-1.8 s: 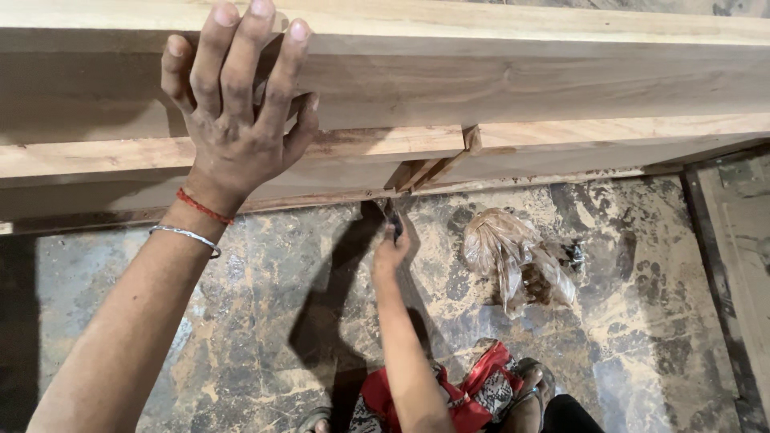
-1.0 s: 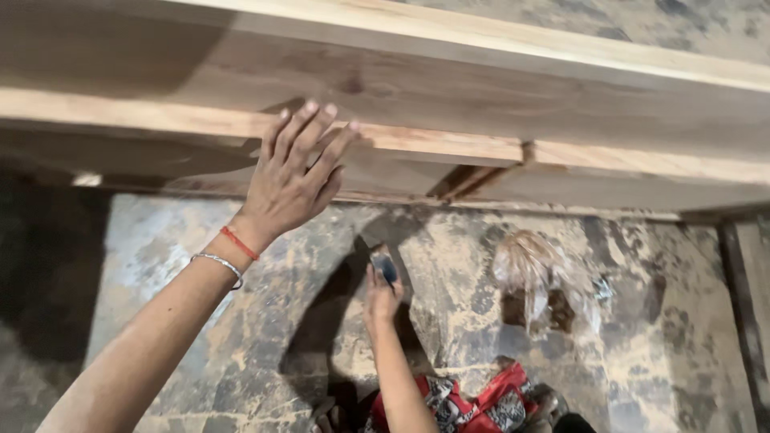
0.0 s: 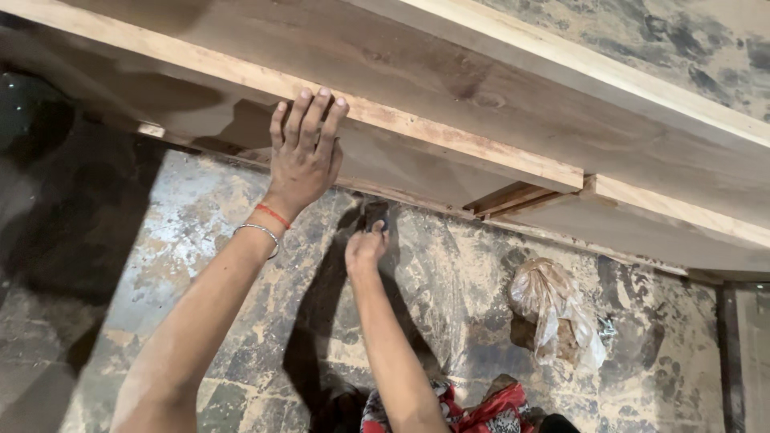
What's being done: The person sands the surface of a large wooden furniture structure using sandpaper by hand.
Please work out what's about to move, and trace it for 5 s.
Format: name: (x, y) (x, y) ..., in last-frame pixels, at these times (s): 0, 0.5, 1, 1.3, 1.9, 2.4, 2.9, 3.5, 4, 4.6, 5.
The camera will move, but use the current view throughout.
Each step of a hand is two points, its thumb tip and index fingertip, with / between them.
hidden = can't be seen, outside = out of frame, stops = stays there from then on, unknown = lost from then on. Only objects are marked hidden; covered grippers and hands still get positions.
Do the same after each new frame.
small blue-black sanding sheet: (374, 216) (357, 207) (380, 211) (342, 207) (361, 250) (350, 238) (291, 175) (323, 169) (328, 167) (316, 162) (325, 219)
left hand: (332, 140)/(340, 102) (320, 137)/(331, 102) (321, 137)/(332, 103) (320, 134)/(332, 102) (269, 145)/(246, 98) (283, 200)/(271, 181) (275, 166)/(272, 154) (272, 160)/(269, 147) (266, 162)/(267, 149) (253, 158)/(262, 146) (245, 153)/(248, 141)
right hand: (379, 220)/(380, 219) (353, 200)/(356, 193) (369, 214)/(385, 201) (342, 211)/(352, 198) (357, 259)/(359, 244) (360, 248)/(346, 236) (307, 202)/(287, 182) (330, 195)/(318, 176) (335, 198)/(328, 183) (322, 193)/(313, 177) (346, 225)/(317, 206)

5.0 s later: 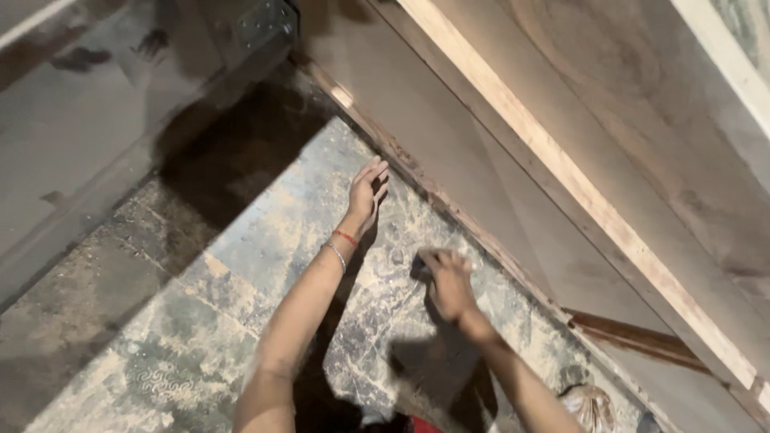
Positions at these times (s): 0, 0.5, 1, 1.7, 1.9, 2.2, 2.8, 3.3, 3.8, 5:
small blue-black sanding sheet: (422, 265) (409, 271) (404, 231) (387, 155) (382, 142) (373, 135) (369, 123) (369, 127) (328, 71) (384, 185)
left hand: (375, 170)/(378, 160) (348, 159)/(358, 148) (347, 146)/(362, 135) (342, 151)/(355, 143) (341, 152)/(354, 141) (343, 151)/(353, 139) (344, 152)/(354, 139) (342, 152)/(354, 140) (343, 157)/(358, 151) (351, 172)/(365, 165)
right hand: (438, 280)/(421, 250) (419, 280)/(404, 256) (417, 247)/(404, 220) (387, 179)/(385, 157) (381, 172)/(380, 149) (377, 163)/(375, 140) (362, 152)/(363, 129) (361, 154)/(363, 136) (332, 106)/(338, 100) (388, 195)/(383, 185)

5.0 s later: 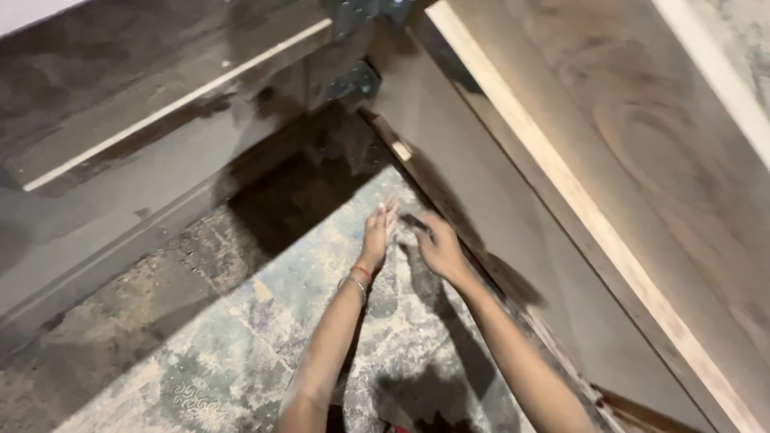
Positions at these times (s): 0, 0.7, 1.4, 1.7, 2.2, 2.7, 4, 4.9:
small blue-black sanding sheet: (413, 223) outside outside outside outside outside outside outside
left hand: (379, 205)/(392, 198) (483, 270)/(490, 264) (709, 431)/(748, 414) outside (666, 407)/(715, 417) (659, 402)/(708, 412) (660, 405)/(712, 412) (672, 405)/(730, 409)
right hand: (416, 232)/(411, 222) outside outside outside outside outside outside outside

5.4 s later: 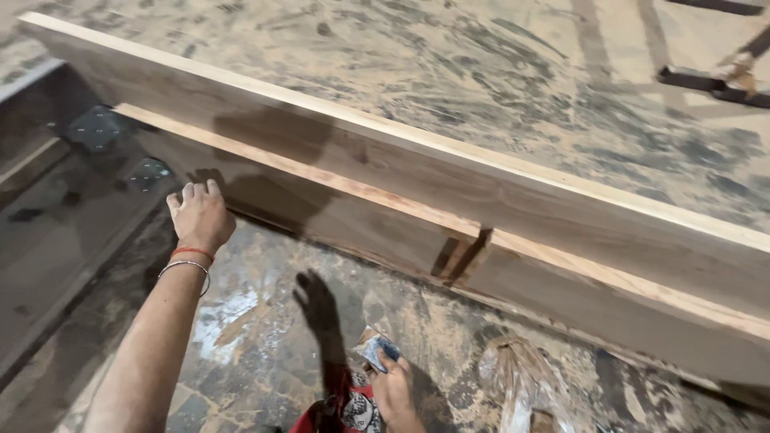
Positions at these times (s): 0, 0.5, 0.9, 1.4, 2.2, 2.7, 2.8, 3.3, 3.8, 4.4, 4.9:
small blue-black sanding sheet: (377, 350) (361, 294) (257, 177) (352, 263) (350, 248) (362, 254) (343, 247) (356, 291) (342, 285) (342, 270) (302, 264)
left hand: (225, 205)/(222, 181) (295, 218)/(301, 186) (307, 214)/(322, 193) (291, 202)/(311, 185) (289, 198)/(301, 187) (291, 197)/(305, 186) (291, 197)/(305, 186) (288, 200)/(306, 187) (274, 206)/(295, 186) (223, 194)/(236, 161) (225, 187)/(227, 150)
right hand: (383, 350)/(380, 346) (372, 293)/(363, 283) (235, 182)/(251, 166) (344, 253)/(372, 245) (350, 248)/(353, 233) (355, 258)/(367, 238) (347, 251)/(360, 233) (347, 280)/(359, 274) (340, 283)/(346, 274) (343, 280)/(346, 273) (313, 278)/(311, 266)

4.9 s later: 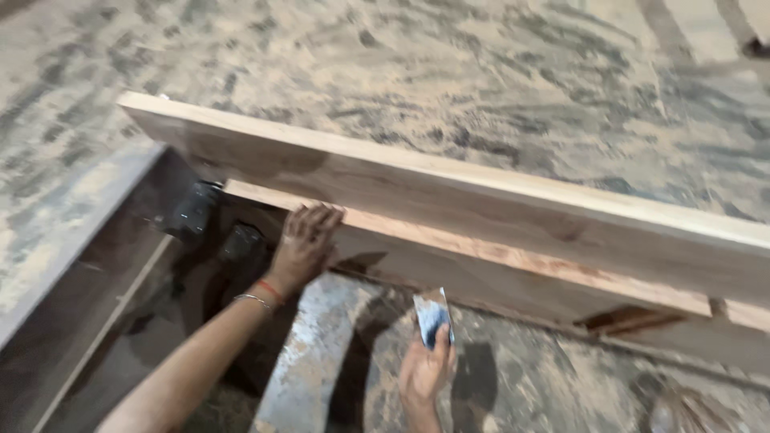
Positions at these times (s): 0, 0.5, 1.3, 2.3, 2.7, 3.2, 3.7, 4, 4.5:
small blue-black sanding sheet: (433, 318) (403, 319) (407, 257) (376, 257) (390, 283) (349, 287) (256, 240) (247, 203) (271, 204)
left hand: (336, 248)/(340, 211) (340, 239)/(350, 212) (342, 241)/(359, 216) (338, 240)/(353, 212) (293, 223)/(295, 190) (248, 213)/(231, 174) (234, 203)/(242, 183) (238, 198)/(248, 187) (244, 196)/(254, 185)
right hand: (451, 333)/(443, 319) (412, 334)/(415, 315) (407, 267)/(409, 243) (377, 274)/(384, 237) (384, 279)/(393, 261) (341, 287)/(348, 263) (278, 253)/(248, 223) (259, 236)/(241, 207) (279, 234)/(259, 206)

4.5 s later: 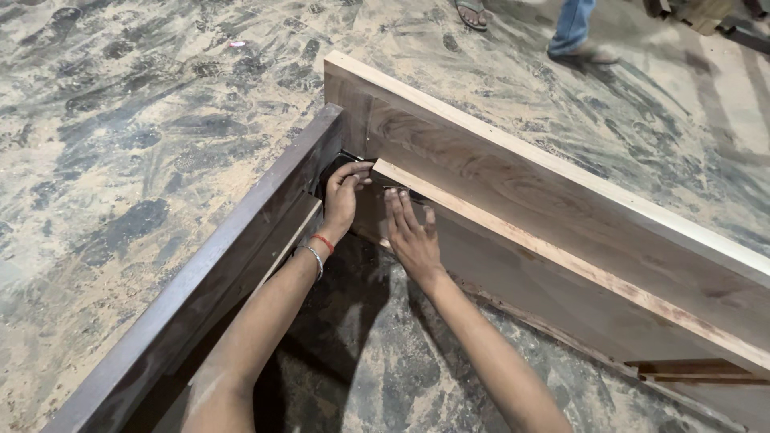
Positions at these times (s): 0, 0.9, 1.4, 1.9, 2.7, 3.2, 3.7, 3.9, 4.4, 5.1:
small blue-black sanding sheet: (401, 196) (417, 259) hidden hidden outside outside outside outside outside outside
left hand: (356, 176)/(370, 168) (353, 180)/(365, 174) (368, 296)/(369, 287) (478, 385)/(487, 381) outside outside outside outside outside outside
right hand: (396, 226)/(391, 194) (430, 269)/(423, 240) outside outside outside outside outside outside outside outside

